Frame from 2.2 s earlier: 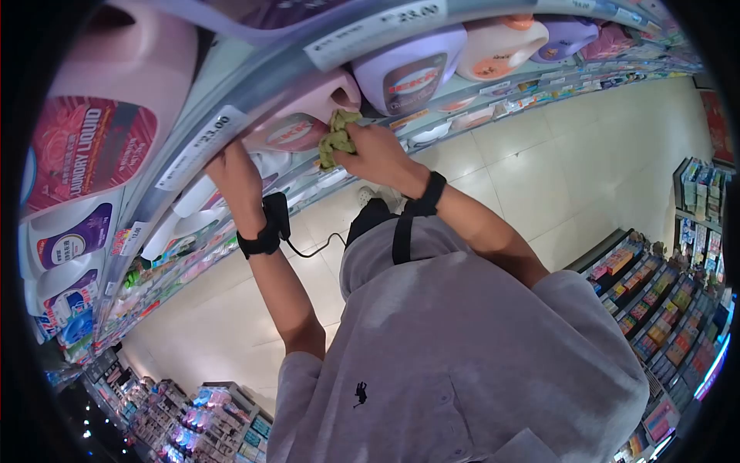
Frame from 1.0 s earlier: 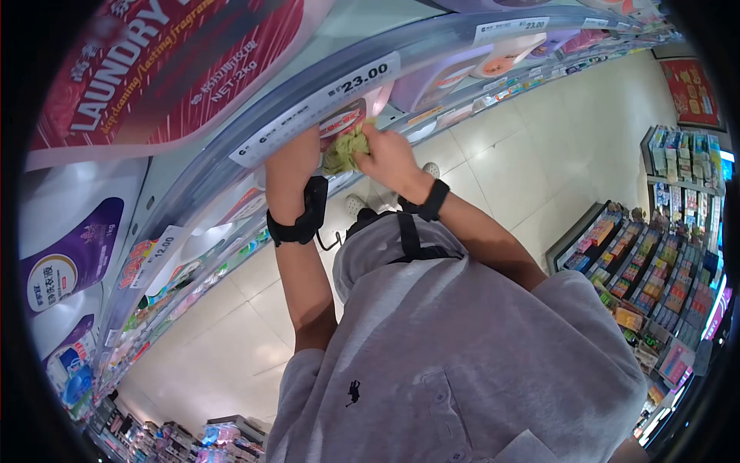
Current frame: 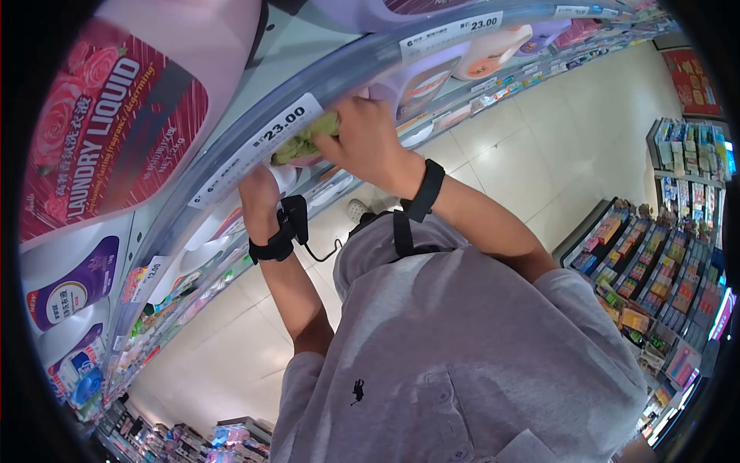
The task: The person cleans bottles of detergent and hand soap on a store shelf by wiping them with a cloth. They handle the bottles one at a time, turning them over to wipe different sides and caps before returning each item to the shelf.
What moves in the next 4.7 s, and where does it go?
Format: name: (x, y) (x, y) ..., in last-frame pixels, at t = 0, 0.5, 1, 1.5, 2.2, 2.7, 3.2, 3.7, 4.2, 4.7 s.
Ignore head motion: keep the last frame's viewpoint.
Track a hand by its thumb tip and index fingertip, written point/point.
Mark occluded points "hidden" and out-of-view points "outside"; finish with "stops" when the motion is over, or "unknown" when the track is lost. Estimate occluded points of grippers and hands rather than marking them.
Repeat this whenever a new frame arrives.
green cloth: (305, 140) (333, 118) (354, 128) (349, 124) (350, 122) (349, 128) (347, 124) (352, 130) (346, 118) (357, 136)
pink detergent bottle: (310, 156) (310, 142) (314, 138) (310, 144) (313, 141) (315, 136) stops
left hand: (250, 141)/(260, 133) (253, 136)/(260, 127) (261, 136)/(267, 129) (266, 131)/(271, 123) (280, 124)/(276, 118) (287, 121)/(282, 115) (285, 126)/(276, 116) (283, 128)/(274, 118) (273, 125)/(264, 117) (270, 132)/(255, 120)
right hand: (315, 134)/(321, 121) (348, 102)/(337, 85) (363, 147)/(355, 119) (340, 143)/(335, 120) (343, 134)/(338, 115) (344, 147)/(340, 128) (341, 128)/(336, 112) (346, 149)/(346, 136) (345, 131)/(340, 121) (356, 157)/(352, 143)

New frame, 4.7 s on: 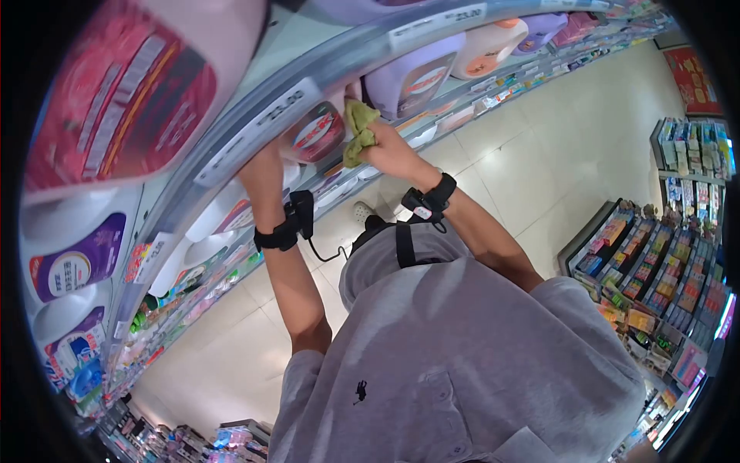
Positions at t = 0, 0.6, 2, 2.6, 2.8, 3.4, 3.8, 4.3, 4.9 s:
green cloth: (358, 132) (489, 92) (456, 71) (464, 66) (457, 66) (458, 84) (467, 77) (444, 114) (522, 71)
pink detergent bottle: (314, 130) (333, 122) stops
large lavender detergent bottle: (413, 76) (413, 76) (428, 72) (429, 72) (424, 75) (436, 67) (432, 71) (438, 64) (443, 60)
left hand: (274, 126)/(260, 115) (375, 89)/(374, 84) (435, 33)/(397, 22) (426, 35)/(392, 26) (416, 44)/(389, 31) (430, 32)/(406, 23) (425, 37)/(403, 28) (425, 34)/(399, 23) (432, 89)/(437, 95)
right hand: (357, 152)/(353, 139) (492, 87)/(492, 74) (453, 89)/(456, 52) (459, 72)/(460, 52) (456, 76)/(452, 53) (463, 87)/(446, 66) (471, 71)/(459, 53) (458, 121)/(440, 113) (523, 65)/(533, 67)

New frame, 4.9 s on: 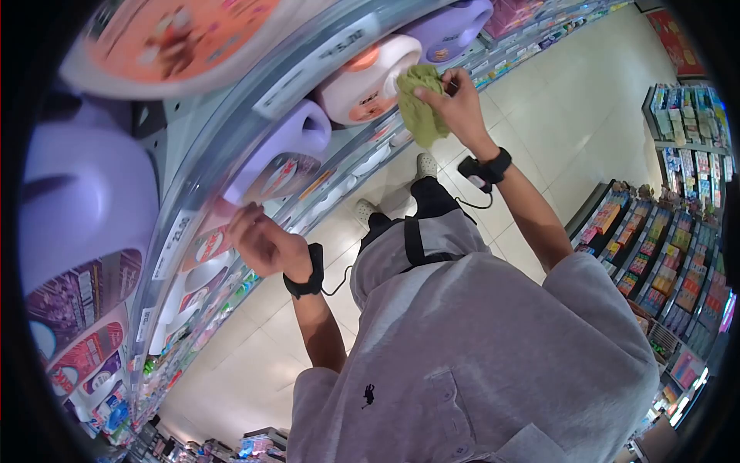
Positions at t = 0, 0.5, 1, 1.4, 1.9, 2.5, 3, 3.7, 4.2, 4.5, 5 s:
green cloth: (421, 102) (391, 78) (405, 90) (398, 89) (403, 102) (416, 84) (422, 71) (416, 62) (400, 65) (415, 67) (401, 92)
pale pink bottle with orange cap: (365, 83) (372, 71) (389, 62) (391, 61) (393, 63) (392, 63) (398, 59) (386, 75) (377, 80) (382, 77) (385, 74)
left hand: (261, 214)/(264, 222) (365, 98)/(336, 90) (362, 49)/(339, 51) (370, 41)/(359, 38) (378, 47)/(328, 38) (375, 46)/(331, 42) (371, 46)/(343, 43) (363, 53)/(341, 50) (355, 55)/(346, 52) (354, 55)/(346, 54) (361, 50)/(355, 49)
right hand: (420, 95)/(437, 91) (400, 103)/(388, 68) (413, 105)/(399, 83) (412, 111)/(407, 85) (416, 119)/(417, 81) (432, 92)/(424, 67) (439, 78)/(429, 54) (425, 65)/(416, 45) (413, 70)/(397, 48) (426, 66)/(411, 44) (405, 103)/(399, 82)

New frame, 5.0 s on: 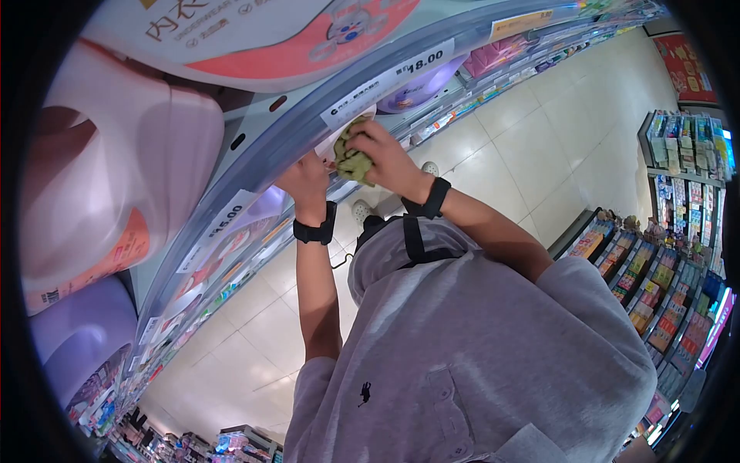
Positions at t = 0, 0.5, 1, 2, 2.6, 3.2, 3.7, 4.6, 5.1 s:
green cloth: (353, 156) (349, 154) (364, 142) (443, 81) (437, 89) (440, 91) (445, 89) (461, 68) (473, 114)
pale pink bottle with orange cap: (330, 147) (335, 143) (336, 135) (344, 129) stops
small purple detergent bottle: (420, 87) (420, 87) (420, 87) (422, 67) (439, 65) (439, 57) (443, 57) (440, 74) (465, 63)
left hand: (300, 128)/(301, 118) (302, 129)/(293, 123) (298, 129)/(292, 120) (429, 94)/(422, 86) (434, 38)/(395, 29) (443, 39)/(408, 25) (448, 47)/(405, 25) (448, 52)/(424, 41) (449, 54)/(434, 41)
right hand: (357, 167)/(350, 147) (363, 167)/(351, 150) (376, 170)/(371, 155) (451, 95)/(442, 64) (443, 107)/(431, 71) (449, 112)/(440, 75) (460, 100)/(450, 70) (467, 76)/(465, 50) (485, 122)/(472, 101)

